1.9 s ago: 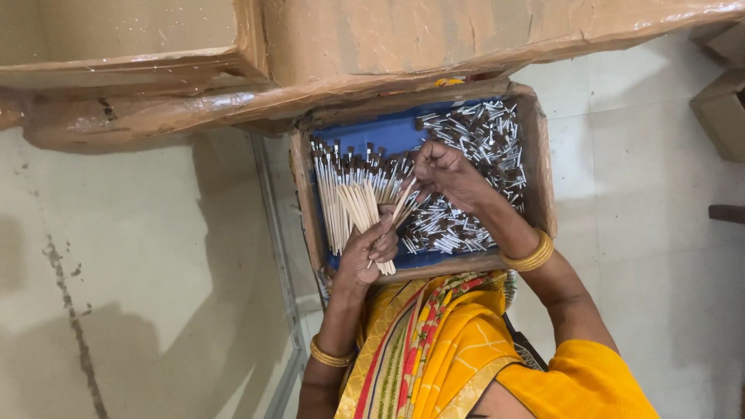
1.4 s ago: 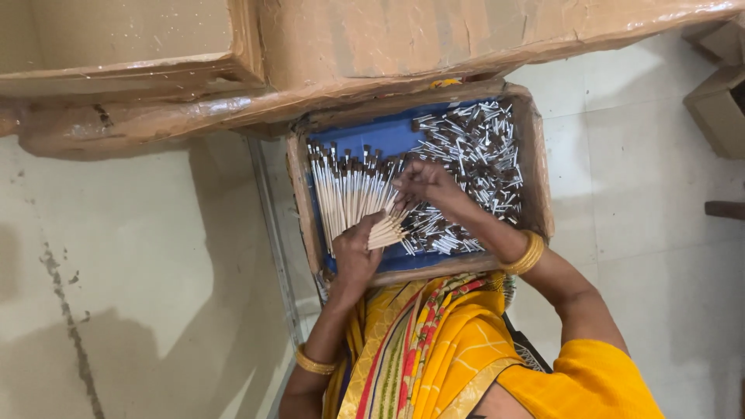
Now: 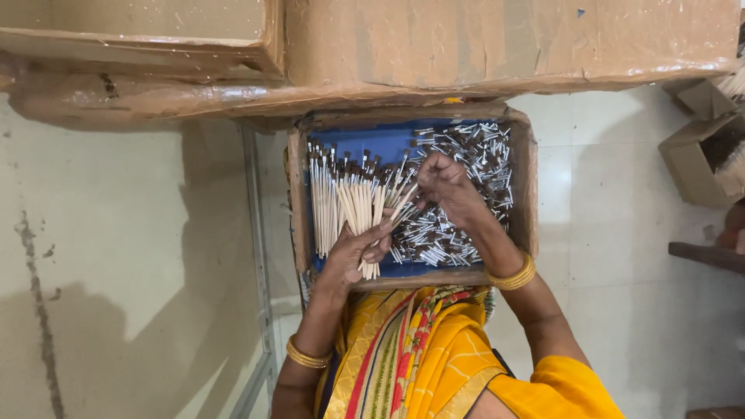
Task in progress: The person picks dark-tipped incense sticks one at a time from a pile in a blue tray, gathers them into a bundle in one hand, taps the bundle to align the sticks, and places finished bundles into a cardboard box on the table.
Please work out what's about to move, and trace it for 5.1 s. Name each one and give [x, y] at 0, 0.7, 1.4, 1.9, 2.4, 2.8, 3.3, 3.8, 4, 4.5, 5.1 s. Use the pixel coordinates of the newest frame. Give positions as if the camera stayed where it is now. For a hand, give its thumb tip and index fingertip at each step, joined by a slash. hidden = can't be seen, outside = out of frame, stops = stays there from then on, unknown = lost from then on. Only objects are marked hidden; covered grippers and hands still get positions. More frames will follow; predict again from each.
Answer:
bundle of wooden sticks: [364, 226] [347, 221] [342, 226] [341, 229] [338, 223] [337, 218] [337, 218] [370, 223] [371, 226] [368, 231] [367, 225]
dark-tipped wooden stick: [398, 208] [367, 203] [356, 211] [354, 212] [357, 212] hidden hidden hidden hidden hidden hidden
left hand: [387, 225]/[393, 213] [350, 231]/[358, 214] [354, 224]/[356, 215] [354, 229]/[352, 222] [354, 223]/[357, 218] [352, 219]/[356, 212] [352, 220]/[355, 210] [391, 222]/[395, 216] [394, 224]/[398, 214] [370, 232]/[371, 223] [387, 223]/[393, 214]
right hand: [423, 172]/[424, 174] [376, 195]/[375, 183] [366, 204]/[365, 189] [364, 213]/[360, 197] [372, 212]/[366, 189] [441, 139]/[431, 129] [422, 146]/[412, 131] [429, 166]/[429, 169] [429, 173]/[428, 177] [414, 159]/[411, 154] [421, 167]/[419, 172]

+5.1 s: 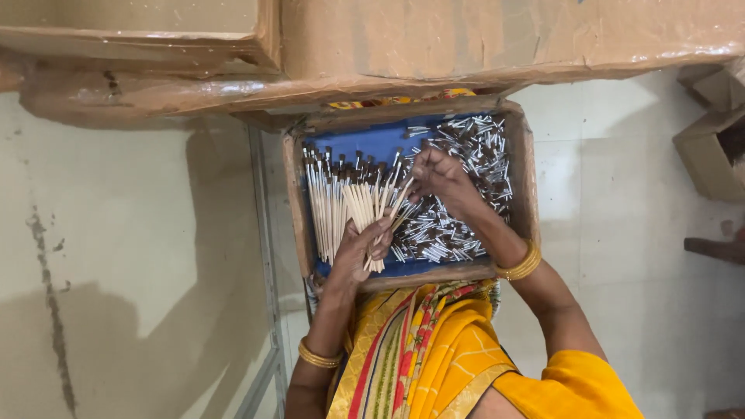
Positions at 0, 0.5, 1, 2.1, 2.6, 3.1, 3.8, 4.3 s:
bundle of wooden sticks: [365, 223] [372, 228] [344, 223] [361, 230] [365, 226] [369, 221] [360, 228] [368, 230]
left hand: [385, 222]/[391, 213] [384, 229]/[387, 223] [364, 226]/[347, 205] [374, 233]/[374, 219] [385, 223]/[389, 214] [388, 224]/[388, 216] [378, 221]/[383, 209] [390, 228]/[392, 223]
right hand: [419, 166]/[417, 171] [408, 181]/[408, 183] [431, 142]/[416, 132] [424, 146]/[420, 140] [411, 167]/[411, 166] [404, 181]/[407, 184] [413, 165]/[411, 164] [414, 183]/[413, 187]

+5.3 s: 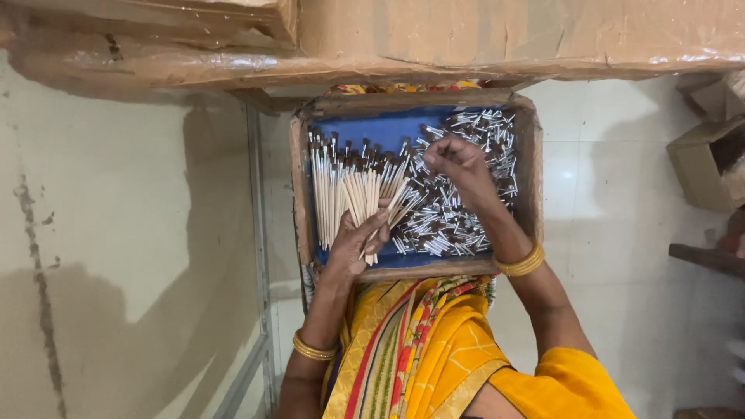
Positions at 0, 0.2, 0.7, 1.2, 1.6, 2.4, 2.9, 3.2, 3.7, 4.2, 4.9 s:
bundle of wooden sticks: [363, 213] [367, 216] [385, 223] [356, 222] [374, 220] [349, 223] [372, 223] [374, 224] [365, 225] [367, 225] [383, 229]
dark-tipped wooden stick: hidden hidden hidden hidden hidden hidden hidden hidden hidden [395, 204] [407, 213]
left hand: [385, 216]/[389, 208] [387, 218]/[393, 209] [381, 223]/[382, 210] [376, 222]/[379, 211] [393, 220]/[400, 213] [359, 234]/[358, 219] [392, 220]/[397, 210] [394, 224]/[402, 215] [368, 228]/[371, 217] [385, 215]/[389, 215] [379, 226]/[380, 215]
right hand: [427, 159]/[428, 157] [428, 164]/[426, 165] [416, 178]/[411, 184] [432, 139]/[434, 134] [429, 173]/[426, 175] [437, 147]/[433, 133] [424, 174]/[424, 172] [427, 178]/[430, 179] [428, 145]/[424, 137] [419, 162]/[418, 158] [418, 177]/[417, 185]

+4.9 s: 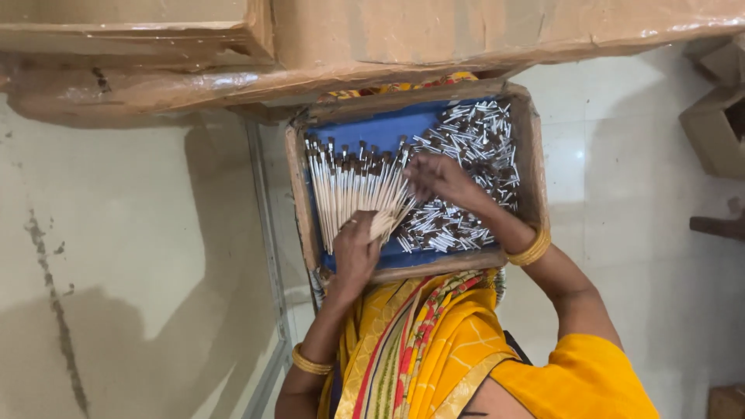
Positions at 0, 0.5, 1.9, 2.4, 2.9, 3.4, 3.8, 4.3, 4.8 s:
bundle of wooden sticks: [378, 228] [349, 225] [341, 227] [357, 227] [363, 224] [342, 227] [345, 224] [359, 223] [375, 224]
dark-tipped wooden stick: hidden hidden hidden hidden hidden hidden [368, 217] [387, 213] [399, 198]
left hand: [374, 225]/[375, 215] [359, 227]/[367, 230] [354, 234]/[359, 229] [376, 223]/[382, 212] [383, 226]/[386, 214] [356, 233]/[361, 227] [366, 228]/[369, 212] [378, 224]/[384, 214] [367, 226]/[367, 205]
right hand: [408, 174]/[409, 182] [435, 134]/[433, 134] [424, 145]/[419, 137] [409, 166]/[410, 169] [402, 182]/[404, 184] [416, 145]/[410, 137] [409, 142]/[411, 136] [412, 167]/[413, 173] [401, 165]/[400, 173]

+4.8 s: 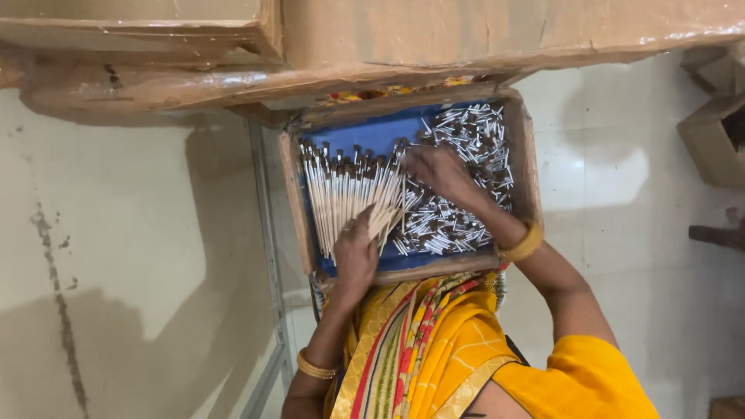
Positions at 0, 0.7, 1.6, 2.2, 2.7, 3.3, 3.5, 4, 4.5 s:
bundle of wooden sticks: [378, 223] [366, 219] [373, 222] [343, 226] [358, 221] [375, 221] [369, 226] [349, 220] [378, 219]
dark-tipped wooden stick: hidden hidden hidden hidden [382, 214] [397, 209] hidden hidden hidden
left hand: [370, 226]/[371, 204] [382, 220]/[390, 207] [395, 225]/[400, 210] [353, 231]/[359, 216] [379, 225]/[382, 211] [391, 224]/[393, 211] [367, 230]/[367, 213] [363, 227]/[363, 221] [391, 220]/[399, 209]
right hand: [405, 164]/[404, 172] [416, 167]/[415, 169] [415, 182]/[416, 179] [432, 134]/[438, 136] [419, 157]/[422, 156] [409, 182]/[412, 183] [412, 178]/[407, 181] [427, 134]/[427, 128] [424, 167]/[424, 174]

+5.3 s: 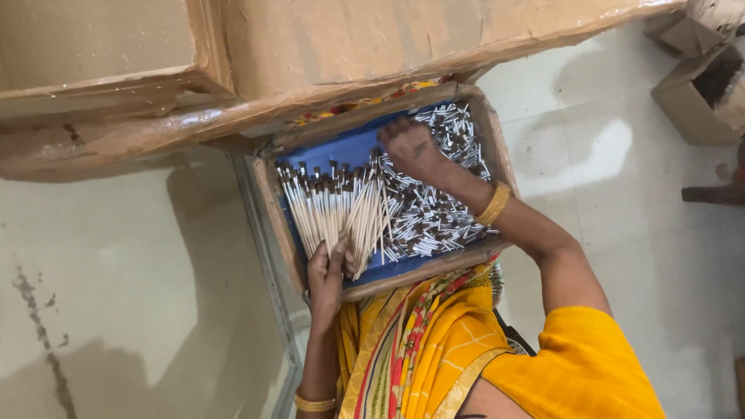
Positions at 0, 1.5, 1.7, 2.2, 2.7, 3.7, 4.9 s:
bundle of wooden sticks: [332, 236] [330, 236] [340, 235] [353, 228] [330, 240] hidden [348, 236]
left hand: [341, 244]/[349, 236] [337, 244]/[345, 235] [358, 235]/[359, 220] [373, 228]/[379, 220] [342, 248]/[345, 236] unknown
right hand: [397, 149]/[391, 138] [398, 142]/[392, 135] [393, 140]/[398, 135] [389, 190]/[389, 190] [414, 153]/[407, 141] [453, 127]/[445, 127] [394, 194]/[388, 198]

